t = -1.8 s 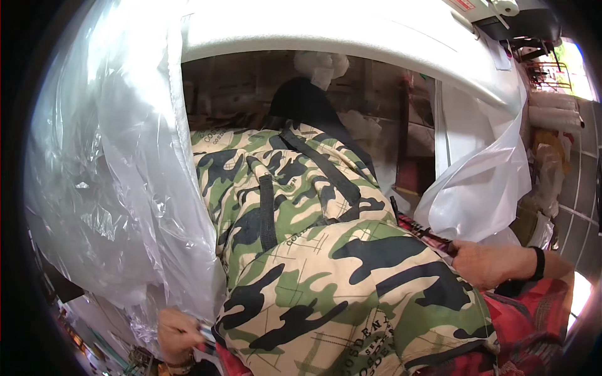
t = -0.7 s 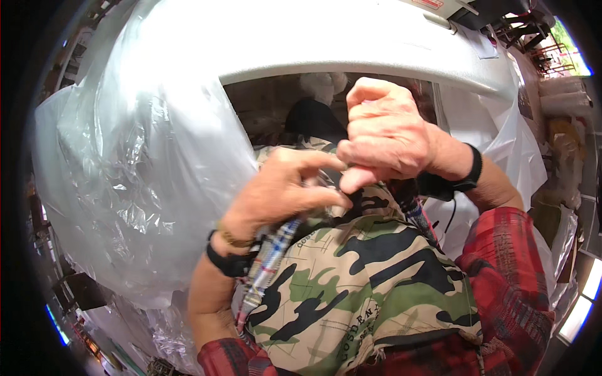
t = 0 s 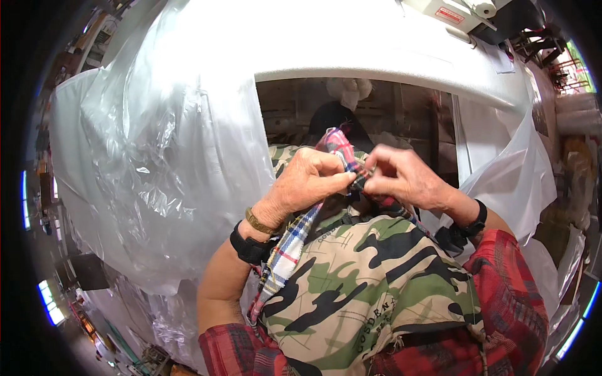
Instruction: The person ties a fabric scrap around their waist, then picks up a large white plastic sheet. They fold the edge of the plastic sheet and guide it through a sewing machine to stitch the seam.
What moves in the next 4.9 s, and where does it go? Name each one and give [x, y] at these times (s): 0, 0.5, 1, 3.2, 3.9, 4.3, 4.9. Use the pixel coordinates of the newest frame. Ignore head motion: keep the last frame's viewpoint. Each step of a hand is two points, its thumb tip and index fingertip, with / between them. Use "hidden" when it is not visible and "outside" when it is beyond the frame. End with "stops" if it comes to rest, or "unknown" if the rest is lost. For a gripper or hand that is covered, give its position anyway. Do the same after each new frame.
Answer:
plaid fabric strip: [350, 174] [318, 162] [291, 179] [309, 188] [314, 237] [322, 231] [323, 226]
left hand: [353, 176]/[339, 188] [253, 145]/[242, 149] [314, 109]/[302, 113] [258, 182]/[258, 174] [246, 238]/[239, 238] [316, 159]/[323, 143] [319, 208]/[321, 190]
right hand: [365, 186]/[373, 176] [322, 183]/[326, 194] [313, 168]/[312, 175] [319, 177]/[310, 171] [346, 169]/[356, 192] [317, 225]/[311, 223] [326, 208]/[316, 191]

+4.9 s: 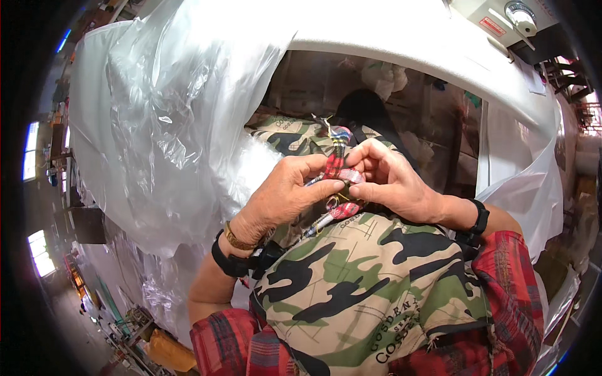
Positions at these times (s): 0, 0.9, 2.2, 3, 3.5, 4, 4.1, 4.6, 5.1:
plaid fabric strip: [343, 207] [343, 204] [342, 223] [331, 233] stops
large white plastic sheet: [169, 127] [169, 127] [169, 127] [162, 95] [168, 89] [162, 106] [163, 106] [165, 114] [179, 132]
left hand: [344, 186]/[348, 169] [343, 179]/[345, 179] [266, 293]/[267, 286] [245, 182]/[208, 166] [164, 209]/[156, 205] [207, 227]/[195, 209] [238, 223]/[222, 194] [325, 156]/[294, 153] [263, 167]/[249, 176]
right hand: [352, 188]/[344, 169] [359, 182]/[344, 162] [395, 221]/[388, 212] [253, 111]/[245, 100] [236, 134]/[242, 142] [279, 159]/[272, 160] [276, 155]/[268, 153] [290, 153]/[289, 156] [365, 133]/[368, 129]

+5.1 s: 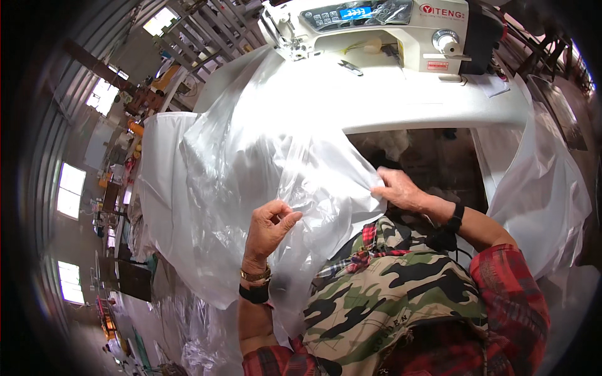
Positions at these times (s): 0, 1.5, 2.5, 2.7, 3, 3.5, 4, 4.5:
large white plastic sheet: [249, 183] [238, 178] [237, 180] [236, 182] [236, 191] [218, 181] [224, 191] [227, 195]
left hand: [299, 214]/[291, 221] [266, 211]/[271, 214] [331, 220]/[333, 212] [335, 222]/[335, 216] [333, 219]/[331, 217] [263, 208]/[263, 205] [307, 230]/[304, 226] [296, 230]/[296, 218]
right hand: [371, 187]/[374, 185] [288, 231]/[282, 211] [352, 202]/[352, 207] [345, 219]/[349, 220] [337, 235]/[344, 229] [277, 186]/[273, 174] [325, 207]/[320, 199] [309, 130]/[308, 130]

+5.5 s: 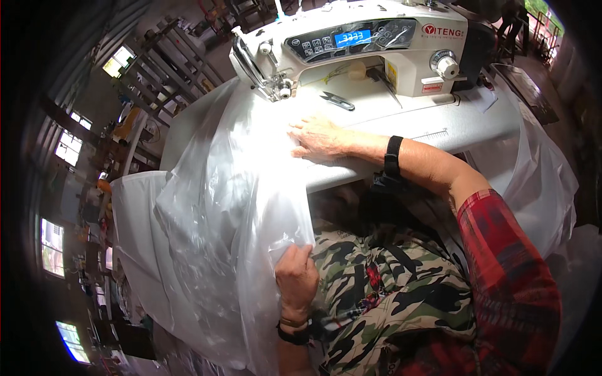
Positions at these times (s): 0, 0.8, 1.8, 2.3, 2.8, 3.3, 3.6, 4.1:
large white plastic sheet: [221, 216] [208, 219] [264, 272] [264, 272] [264, 272] [264, 272] [264, 272] [241, 257]
left hand: [305, 258]/[311, 247] [289, 164]/[292, 159] [320, 286]/[322, 271] [325, 280]/[327, 268] [324, 280]/[327, 268] [324, 283]/[329, 272] [335, 281]/[336, 266] [317, 255]/[316, 236]
right hand: [294, 156]/[293, 136] [297, 150]/[292, 135] [505, 313]/[499, 312] [517, 323]/[513, 320] [520, 321]/[519, 318] [517, 320]/[518, 318] [469, 244]/[469, 240] [345, 247]/[341, 248]

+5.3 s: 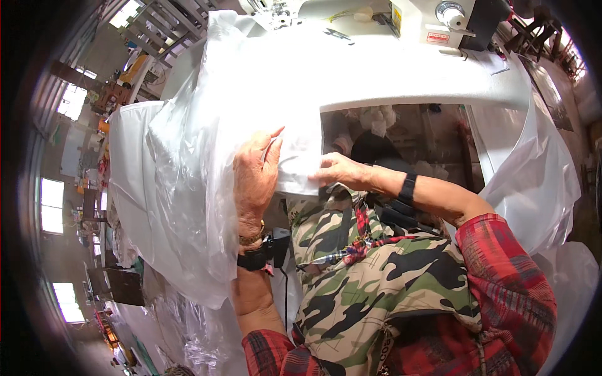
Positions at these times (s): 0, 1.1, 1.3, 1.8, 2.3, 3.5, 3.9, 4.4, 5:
large white plastic sheet: [207, 169] [217, 170] [215, 174] [213, 178] [210, 171] [221, 171] [214, 160] [210, 152] [212, 139]
left hand: [277, 140]/[280, 129] [320, 192]/[319, 192] [318, 195]/[319, 193] [307, 195]/[308, 200] [311, 203]/[314, 205] [308, 212]/[310, 197] [313, 206]/[318, 202] [314, 207]/[315, 204] [295, 170]/[301, 159]
right hand: [309, 175]/[303, 175] [327, 203]/[334, 201] [326, 209]/[332, 203] [322, 175]/[325, 171] [305, 147]/[309, 163] [301, 170]/[315, 188] [299, 110]/[316, 104] [292, 83]/[298, 66] [290, 94]/[293, 69]

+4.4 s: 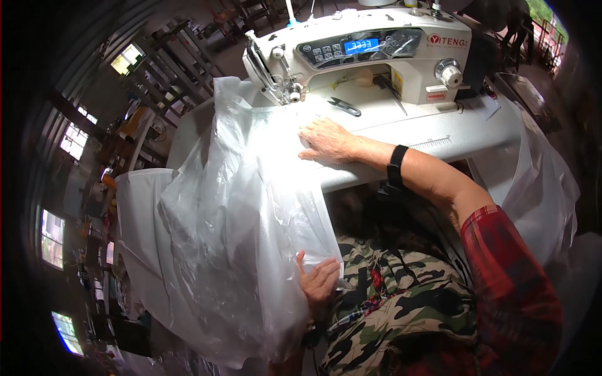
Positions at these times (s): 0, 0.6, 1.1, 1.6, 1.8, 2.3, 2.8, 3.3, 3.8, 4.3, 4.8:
large white plastic sheet: [230, 230] [231, 217] [225, 205] [215, 197] [211, 202] [206, 202] [205, 206] [203, 211] [208, 214] [212, 216] [206, 216]
left hand: [336, 275]/[337, 273] [314, 243]/[319, 233] [298, 196]/[307, 186] [291, 151]/[292, 146] [290, 144]/[288, 143] [287, 136]/[289, 140] [293, 133]/[289, 137] [292, 139]/[290, 136] [296, 135]/[290, 134] [294, 134]/[291, 132] [291, 141]/[292, 140]
right hand: [302, 157]/[305, 138] [301, 168]/[301, 141] [296, 172]/[295, 144] [301, 153]/[296, 145] [301, 146]/[299, 142] [298, 140]/[299, 136] [301, 134]/[302, 131] [300, 132]/[303, 133] [304, 134]/[308, 130] [307, 133]/[308, 133] [309, 137]/[308, 137]

